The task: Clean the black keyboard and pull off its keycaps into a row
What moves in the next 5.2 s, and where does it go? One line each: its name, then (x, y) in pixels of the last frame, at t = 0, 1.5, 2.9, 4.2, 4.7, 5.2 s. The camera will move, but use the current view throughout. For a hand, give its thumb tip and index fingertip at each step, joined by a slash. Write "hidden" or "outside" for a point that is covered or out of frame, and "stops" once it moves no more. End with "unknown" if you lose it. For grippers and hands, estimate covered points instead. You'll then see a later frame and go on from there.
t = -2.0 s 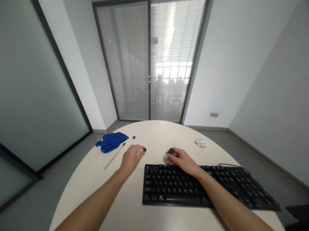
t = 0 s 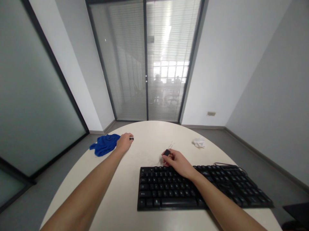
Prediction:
black binder clip: (167, 153) (167, 152) (159, 157) (164, 152) stops
left hand: (131, 140)/(133, 137) (140, 146)/(139, 140) (150, 167)/(155, 167) (154, 163)/(154, 162) (154, 162)/(154, 160) (156, 165)/(159, 163)
right hand: (162, 156)/(162, 158) (162, 155)/(162, 157) (155, 162)/(157, 167) (159, 155)/(156, 156) (159, 155)/(157, 152) (159, 156)/(159, 156)

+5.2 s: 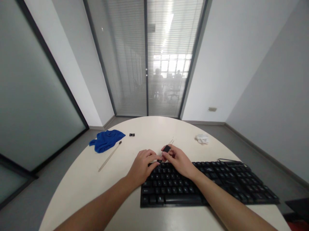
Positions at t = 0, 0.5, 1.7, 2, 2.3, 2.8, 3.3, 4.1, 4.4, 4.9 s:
black keycap: (159, 161) (157, 157) (137, 134) stops
left hand: (159, 162)/(162, 160) (156, 159)/(158, 156) (137, 135)/(138, 134) stops

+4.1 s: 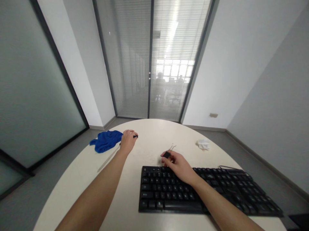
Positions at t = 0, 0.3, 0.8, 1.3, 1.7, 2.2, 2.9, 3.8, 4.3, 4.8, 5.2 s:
left hand: (136, 137)/(137, 135) (136, 137)/(137, 134) (136, 137)/(138, 135) (135, 138)/(137, 135) (135, 138)/(137, 135) (146, 141)/(147, 138) (156, 172)/(155, 169) stops
right hand: (162, 158)/(161, 158) (162, 158)/(161, 157) (162, 158)/(161, 158) (162, 158)/(161, 158) (162, 158)/(161, 158) (165, 153)/(163, 157) (165, 160)/(164, 164) (164, 158)/(163, 162) (164, 160)/(162, 166) (164, 161)/(163, 166) (163, 163)/(163, 168)

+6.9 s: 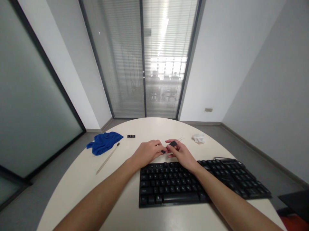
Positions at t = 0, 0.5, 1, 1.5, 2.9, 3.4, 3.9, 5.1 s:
black binder clip: (173, 144) (173, 144) (172, 145) (172, 146) (173, 145) (173, 146) (170, 153) (169, 151)
black keycap: (163, 151) (163, 147) (139, 132) (137, 135) stops
left hand: (163, 154)/(166, 152) (163, 149)/(165, 147) (139, 133)/(140, 132) (138, 137)/(139, 136) (136, 137)/(138, 135) (139, 137)/(141, 134) (161, 172)/(163, 167) (164, 167)/(163, 164)
right hand: (167, 146)/(165, 143) (167, 145)/(167, 144) (166, 145)/(166, 147) (165, 146)/(165, 148) (167, 143)/(164, 148) (167, 145)/(165, 152) (162, 155)/(160, 153) (165, 153)/(167, 159)

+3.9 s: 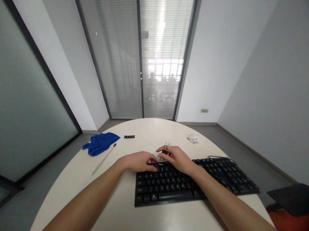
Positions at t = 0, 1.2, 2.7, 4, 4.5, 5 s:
black binder clip: (166, 152) (165, 150) (168, 145) stops
black keycap: hidden hidden (163, 157) (146, 120) (138, 135) (137, 135)
left hand: (156, 171)/(159, 166) (160, 166)/(159, 164) (162, 161)/(164, 153) (145, 123)/(146, 120) (138, 136)/(140, 135) (138, 137)/(139, 136)
right hand: (158, 154)/(156, 152) (161, 152)/(162, 159) (163, 146)/(165, 151) stops

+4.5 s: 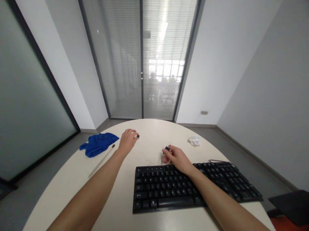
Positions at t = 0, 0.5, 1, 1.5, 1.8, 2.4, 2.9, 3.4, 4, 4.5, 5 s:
black binder clip: (168, 149) (167, 149) (167, 150) (167, 150) (167, 150) (170, 148) (169, 154) (171, 157) (161, 155) (164, 150) (164, 152)
black keyboard: (194, 185) (194, 185) (194, 185) (194, 185) (194, 185) (194, 185) (194, 186) (193, 186) (184, 185) stops
left hand: (137, 137)/(139, 136) (137, 138)/(139, 137) (136, 138)/(137, 136) (136, 139)/(137, 137) (136, 138)/(137, 136) (148, 142)/(149, 138) (164, 171)/(163, 167) (166, 171)/(164, 168) (154, 168)/(153, 167) (155, 168)/(155, 165) (153, 164)/(155, 160)
right hand: (162, 149)/(165, 155) (162, 150)/(165, 156) (162, 150)/(165, 156) (162, 151)/(165, 157) (162, 150)/(165, 156) (166, 150)/(167, 155) (167, 157)/(169, 162) (167, 161)/(169, 164) (158, 158)/(158, 163) (160, 153)/(157, 159) (159, 155)/(156, 159)

